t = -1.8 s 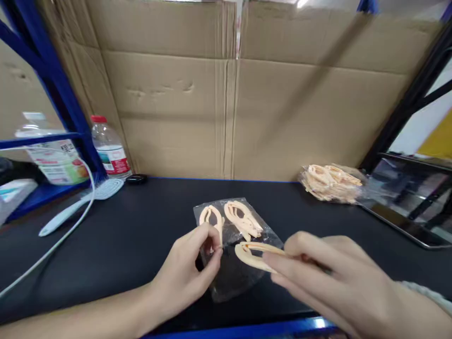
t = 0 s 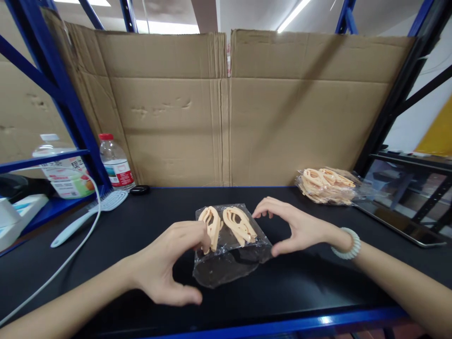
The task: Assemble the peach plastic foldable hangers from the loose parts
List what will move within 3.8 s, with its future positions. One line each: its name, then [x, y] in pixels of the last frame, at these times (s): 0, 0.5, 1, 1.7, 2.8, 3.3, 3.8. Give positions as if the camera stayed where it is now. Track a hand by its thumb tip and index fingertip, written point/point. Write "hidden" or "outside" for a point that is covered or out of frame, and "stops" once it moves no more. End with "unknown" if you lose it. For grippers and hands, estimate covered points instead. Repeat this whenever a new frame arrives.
clear plastic bag of folded peach hangers: [230, 239] [229, 229] [227, 230] [226, 228] [166, 199] stops
left hand: [206, 292]/[205, 262] [206, 253]/[206, 257] [207, 249]/[208, 256] [217, 251]/[246, 236] [185, 198]/[182, 192] [178, 200]/[183, 192] [185, 192]/[175, 192]
right hand: [271, 257]/[256, 223] [260, 236]/[266, 239] [259, 229]/[255, 233] [258, 223]/[252, 228] [266, 213]/[260, 216] [265, 215]/[260, 218] [265, 217]/[261, 219]

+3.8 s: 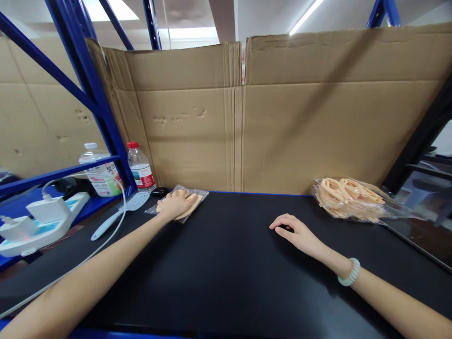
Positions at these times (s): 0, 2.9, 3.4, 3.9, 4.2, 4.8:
clear plastic hanger bag: hidden [351, 191] [314, 194] [251, 222] [252, 235] [254, 230]
bunch of folded peach hangers: hidden [351, 180] [310, 179] [243, 206] [244, 218] [242, 211]
peach foldable hanger with hook: hidden hidden hidden [237, 217] [238, 238] [240, 236]
left hand: [198, 196]/[190, 194] [344, 174]/[338, 176] [301, 175]/[298, 177] [237, 209]/[236, 209] [231, 242]/[231, 241] [224, 227]/[224, 225]
right hand: [276, 228]/[271, 229] [357, 175]/[357, 177] [313, 177]/[311, 180] [247, 206]/[247, 205] [259, 199]/[259, 198] [260, 208]/[250, 209]

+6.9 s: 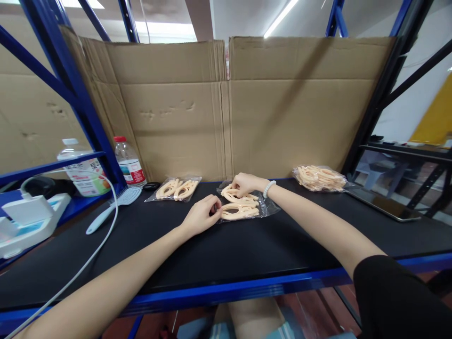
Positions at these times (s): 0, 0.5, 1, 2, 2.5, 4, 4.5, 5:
clear plastic hanger bag: [247, 202] [248, 203] [247, 201] [232, 204] [228, 205] [175, 182] stops
bunch of folded peach hangers: [238, 195] [240, 195] [245, 184] [275, 192] [274, 191] hidden [252, 182] [248, 181]
folded peach hanger: hidden hidden hidden [224, 208] [222, 208] [249, 197] [235, 189] [230, 186]
peach foldable hanger with hook: [239, 212] [239, 212] [238, 211] [222, 213] [222, 214] [248, 206] [234, 194] [232, 192]
left hand: [221, 209]/[221, 211] [221, 209]/[221, 210] [221, 209]/[220, 210] [205, 201]/[202, 203] [205, 203]/[202, 209] [221, 199]/[224, 187] [230, 213]/[228, 201] [228, 211]/[227, 197]
right hand: [239, 195]/[238, 194] [239, 195]/[238, 196] [246, 182]/[249, 181] [264, 188]/[260, 191] [234, 210]/[236, 211] unknown

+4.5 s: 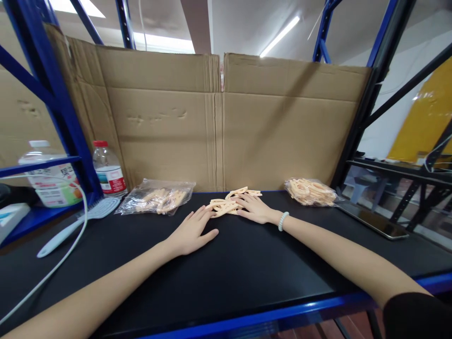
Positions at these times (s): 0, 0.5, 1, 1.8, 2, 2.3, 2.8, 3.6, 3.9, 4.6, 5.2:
peach foldable hanger with hook: [223, 210] [221, 208] [223, 202] [224, 212] [226, 213] [227, 214] [229, 216] [231, 217] [229, 214] [229, 213] [231, 231]
left hand: [218, 231]/[217, 217] [216, 229]/[216, 212] [218, 219]/[219, 201] [216, 217]/[217, 215] [217, 218]/[217, 216] [219, 220]/[221, 212] [221, 223]/[227, 207] [225, 216]/[221, 221] [224, 212]/[222, 217] [222, 209]/[221, 216] [235, 221]/[235, 226]
right hand: [237, 212]/[231, 202] [247, 208]/[244, 209] [251, 215]/[248, 214] [253, 218]/[248, 214] [253, 219]/[248, 214] [251, 222]/[245, 214] [248, 222]/[244, 219] [245, 220]/[250, 219] [245, 219]/[243, 218] [253, 205]/[253, 209] [246, 219]/[249, 217]

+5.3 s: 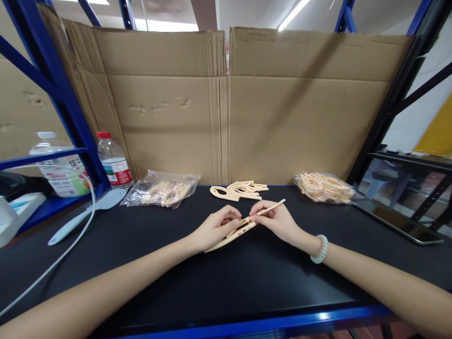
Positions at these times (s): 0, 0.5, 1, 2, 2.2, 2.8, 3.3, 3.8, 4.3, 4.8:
peach foldable hanger with hook: [232, 234] [228, 243] [225, 253] [222, 228] [224, 232] [236, 223] [234, 223] [231, 217] [233, 217] [226, 214]
peach hanger end piece with clip: [269, 209] [270, 220] [271, 241] [269, 215] [268, 210] stops
curved peach hanger arm: hidden hidden hidden [233, 226] [235, 226] [250, 218] [264, 237] [266, 222] [268, 218] [279, 199]
left hand: [241, 220]/[241, 222] [244, 225]/[246, 234] [246, 232]/[241, 247] [227, 206]/[234, 203] [229, 208]/[235, 205] [245, 218]/[243, 224] [239, 213]/[241, 221] [233, 207]/[235, 217] [235, 205]/[235, 218] [226, 203]/[225, 214]
right hand: [250, 218]/[253, 216] [250, 222]/[245, 226] [257, 234]/[244, 240] [265, 213]/[260, 198] [241, 256]/[227, 243] [244, 244]/[238, 241] [250, 234]/[239, 233] [248, 233]/[250, 231] [254, 227]/[255, 233] [266, 208]/[261, 206]

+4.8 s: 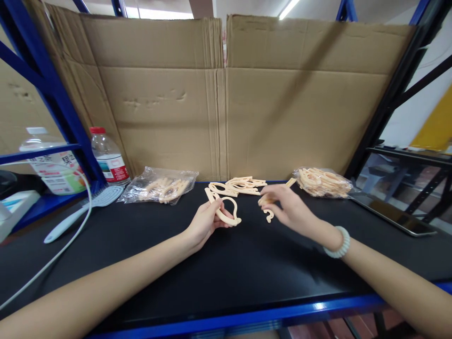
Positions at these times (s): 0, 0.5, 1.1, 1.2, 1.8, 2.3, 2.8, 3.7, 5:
peach foldable hanger with hook: [224, 210] [224, 209] [224, 210] [224, 210] [234, 214] [233, 211] [231, 211] [228, 230] [224, 217]
curved peach hanger arm: [277, 193] [256, 213] [260, 208] stops
peach hanger end piece with clip: hidden hidden hidden hidden hidden hidden [258, 211] [266, 233] [274, 209]
left hand: [224, 199]/[223, 210] [222, 200]/[223, 209] [223, 200]/[225, 209] [224, 199]/[226, 209] [242, 214]/[240, 208] [235, 209]/[240, 205] [230, 208]/[234, 209] [240, 218]/[232, 225] [222, 196]/[220, 203]
right hand: [264, 203]/[259, 201] [258, 228]/[254, 226] [260, 225]/[253, 220] [258, 229]/[253, 228] [253, 234]/[238, 229] [253, 221]/[243, 199] [258, 207]/[251, 195] [247, 215]/[248, 227] [279, 205]/[264, 209]

